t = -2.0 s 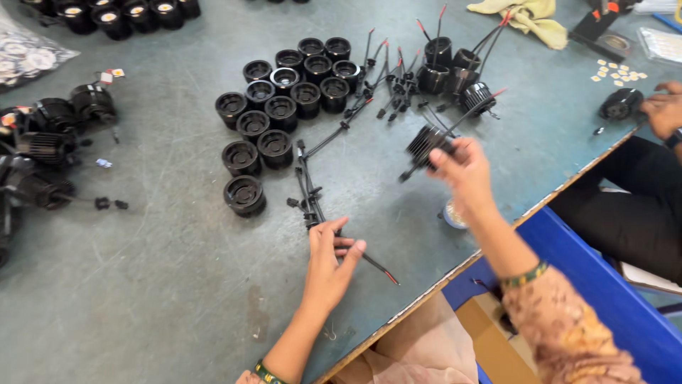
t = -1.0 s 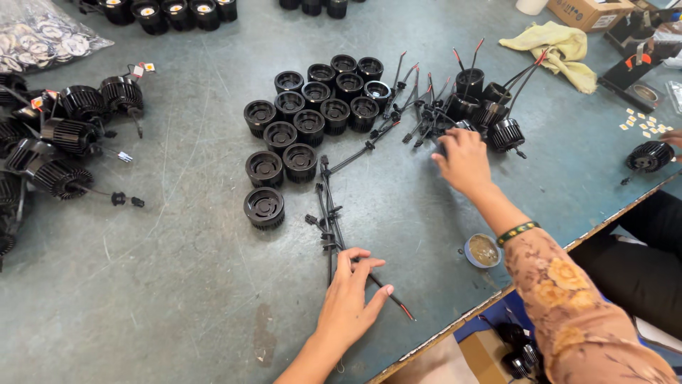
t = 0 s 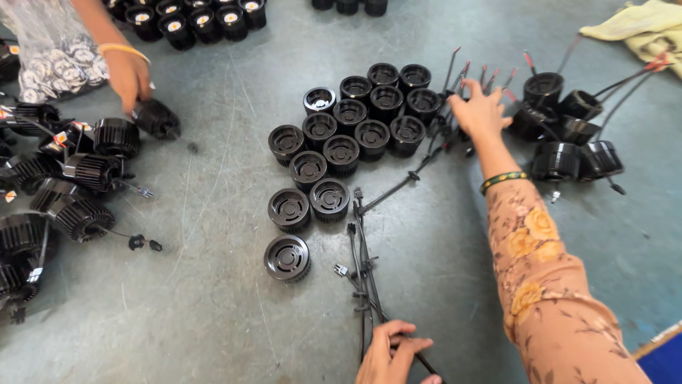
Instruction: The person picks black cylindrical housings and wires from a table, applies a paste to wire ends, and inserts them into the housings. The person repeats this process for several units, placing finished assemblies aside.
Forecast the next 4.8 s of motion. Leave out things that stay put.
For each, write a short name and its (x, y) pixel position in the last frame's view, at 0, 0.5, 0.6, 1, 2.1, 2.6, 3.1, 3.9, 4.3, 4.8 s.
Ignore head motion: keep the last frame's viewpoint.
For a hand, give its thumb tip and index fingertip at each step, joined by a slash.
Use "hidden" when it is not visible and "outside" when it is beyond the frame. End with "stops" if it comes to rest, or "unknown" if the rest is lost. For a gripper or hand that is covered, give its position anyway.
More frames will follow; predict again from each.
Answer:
bunch of black red-tipped wires: (467, 119) (457, 132) (460, 140) (425, 212) (358, 300) stops
black cylindrical housing: (287, 259) (287, 259) (287, 259) (287, 259) (287, 259) (287, 259) (287, 259) (287, 259) (310, 272) outside
left hand: (432, 377)/(422, 347) (435, 375)/(423, 344) (432, 368)/(424, 336) (406, 306)/(397, 292) unknown
right hand: (443, 96)/(464, 76) (441, 118)/(441, 103) (442, 125)/(438, 115) (407, 181)/(414, 167) (416, 329)/(409, 314) (411, 335)/(401, 324) (417, 339)/(409, 329) (426, 296)/(421, 286) (446, 294)/(439, 278) (575, 348)/(570, 339)

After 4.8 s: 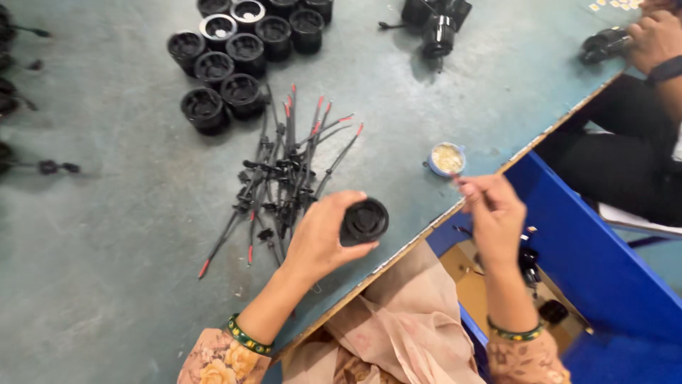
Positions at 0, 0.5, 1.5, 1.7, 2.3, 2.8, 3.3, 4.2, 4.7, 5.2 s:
black cylindrical housing: (363, 222) (362, 225) (363, 225) (363, 225) (343, 196) (347, 200) (345, 203) (352, 209) stops
black red-tipped wire: (485, 201) (502, 180) (495, 176) (492, 165) (409, 247) (391, 252) (394, 252) (398, 244) stops
left hand: (370, 240)/(354, 191) (367, 255)/(361, 202) (367, 258)/(362, 205) (368, 257)/(362, 204) (327, 193)/(346, 184) (331, 199)/(343, 186) (340, 210)/(336, 179) (350, 216)/(339, 180) (344, 211)/(340, 181) (340, 212)/(334, 182)
right hand: (465, 185)/(462, 180) (472, 167)/(472, 164) (469, 171)/(468, 168) (481, 168)/(481, 161) (418, 236)/(421, 230) (391, 237)/(396, 233) (388, 239)/(394, 234) (387, 235)/(392, 232) (387, 232)/(392, 229) (384, 234)/(385, 230)

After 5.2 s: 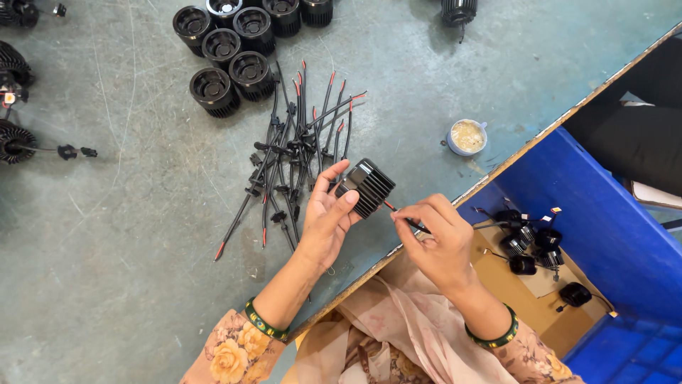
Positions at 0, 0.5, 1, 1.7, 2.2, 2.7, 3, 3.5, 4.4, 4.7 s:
black cylindrical housing: (365, 188) (376, 195) (397, 218) (400, 223) (396, 220) (395, 219) (380, 204) (370, 196) (393, 214) (397, 217)
black red-tipped wire: (416, 224) (409, 213) hidden hidden hidden (414, 252) (407, 247) (400, 248) (415, 251) (413, 253)
left hand: (353, 194)/(348, 163) (377, 221)/(355, 159) (404, 257)/(381, 182) (406, 261)/(386, 189) (403, 258)/(381, 186) (402, 254)/(382, 185) (385, 228)/(369, 174) (374, 218)/(353, 164) (403, 253)/(378, 178) (405, 252)/(387, 187)
right hand: (399, 216)/(400, 212) (398, 212)/(408, 206) (408, 240)/(401, 224) (407, 235)/(406, 219) (408, 232)/(404, 221) (408, 234)/(403, 213) (407, 229)/(401, 218) (397, 227)/(390, 229) (415, 237)/(406, 222) (408, 242)/(407, 215)

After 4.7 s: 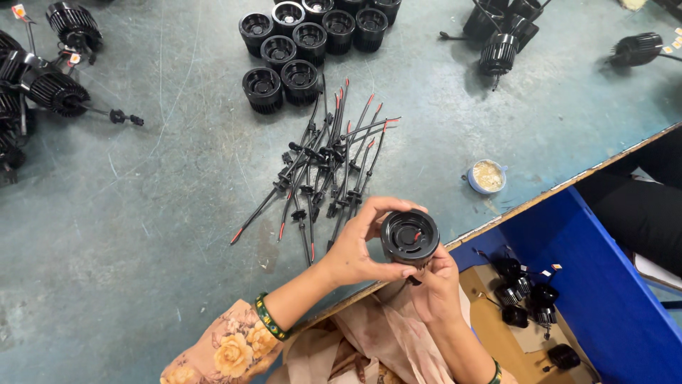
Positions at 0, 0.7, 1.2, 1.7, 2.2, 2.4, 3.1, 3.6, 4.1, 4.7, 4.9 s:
black cylindrical housing: (409, 238) (383, 216) (393, 230) (401, 245) (413, 258) (433, 250) (554, 91) (537, 72) stops
black red-tipped wire: (413, 278) (406, 265) (399, 248) (392, 231) (400, 238) (434, 257) (554, 75) (533, 96) stops
black red-tipped wire: hidden hidden hidden hidden hidden hidden (347, 210) (347, 210) (334, 197) (400, 229) (411, 221)
left hand: (410, 274)/(404, 208) (378, 211)/(379, 214) (388, 226)/(382, 222) (383, 219)/(379, 225) (383, 213)/(382, 215) (389, 221)/(384, 195) (353, 206)/(343, 188) (352, 216)/(341, 198) (351, 189)/(342, 178) (392, 242)/(393, 232) (371, 212)/(375, 202)
right hand: (411, 267)/(414, 241) (393, 242)/(408, 216) (369, 253)/(392, 213) (378, 267)/(405, 226) (389, 280)/(414, 238) (415, 273)/(428, 235) (520, 93)/(561, 74) (509, 97)/(556, 80) (477, 200)/(482, 191) (414, 202)/(404, 196) (410, 192)/(402, 189)

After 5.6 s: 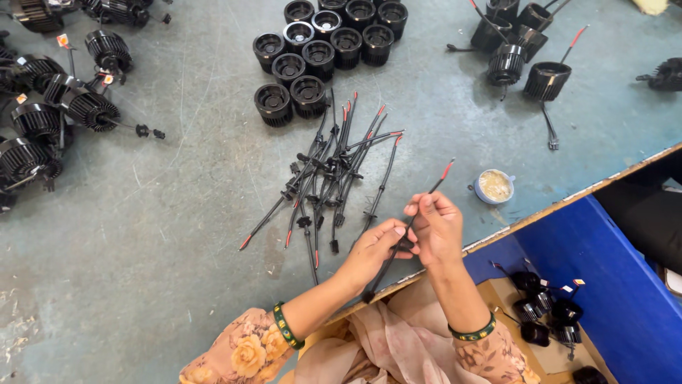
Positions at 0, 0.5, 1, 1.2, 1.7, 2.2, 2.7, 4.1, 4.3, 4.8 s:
black cylindrical housing: (274, 105) (274, 105) (274, 105) (274, 105) (271, 96) (349, 183) (391, 256) (394, 257) (389, 247) (371, 214)
black red-tipped wire: (406, 235) (422, 216) (416, 218) (417, 216) (412, 224) (416, 233) (578, 234) (533, 238) (495, 281) (438, 274)
left hand: (400, 229)/(411, 239) (405, 226)/(417, 239) (397, 231)/(406, 246) (372, 211)/(382, 221) (327, 105)/(294, 76) (364, 195)/(343, 156) (395, 284)/(396, 230) (400, 285)/(400, 230) (400, 275)/(393, 219) (349, 198)/(388, 204)
right hand: (426, 199)/(421, 201) (447, 180)/(443, 181) (440, 182)/(433, 184) (440, 181)/(433, 183) (420, 185)/(414, 176) (418, 186)/(414, 181) (516, 199)/(515, 195) (520, 212)/(515, 203) (487, 235)/(482, 229) (430, 266)/(429, 258)

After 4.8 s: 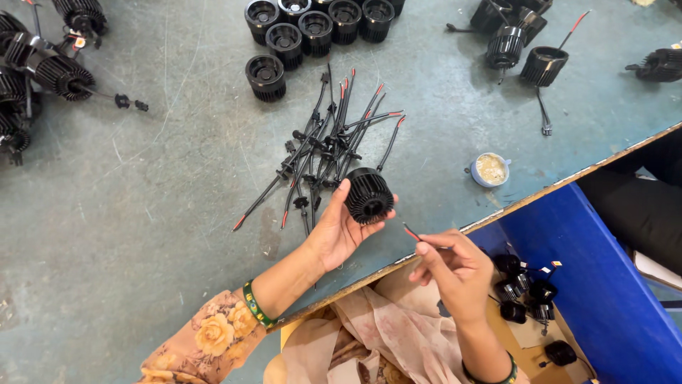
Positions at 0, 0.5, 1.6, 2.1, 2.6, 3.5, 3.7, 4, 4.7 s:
black cylindrical housing: (368, 195) (377, 206) (404, 247) (402, 246) (401, 243) (401, 240) (402, 240) (399, 230) (396, 245)
black red-tipped wire: (432, 256) (418, 250) hidden hidden (421, 284) (428, 279) (428, 277) (422, 278) (409, 294)
left hand: (343, 179)/(382, 187) (361, 198)/(382, 190) (411, 279)/(403, 212) (411, 280)/(402, 215) (410, 277)/(401, 214) (411, 277)/(401, 211) (411, 277)/(401, 210) (405, 260)/(402, 201) (415, 281)/(408, 218)
right hand: (424, 247)/(422, 241) (406, 243)/(404, 236) (421, 252)/(422, 242) (419, 259)/(421, 246) (418, 257)/(417, 245) (420, 255)/(419, 240) (420, 253)/(420, 243) (421, 258)/(421, 251) (415, 278)/(409, 262)

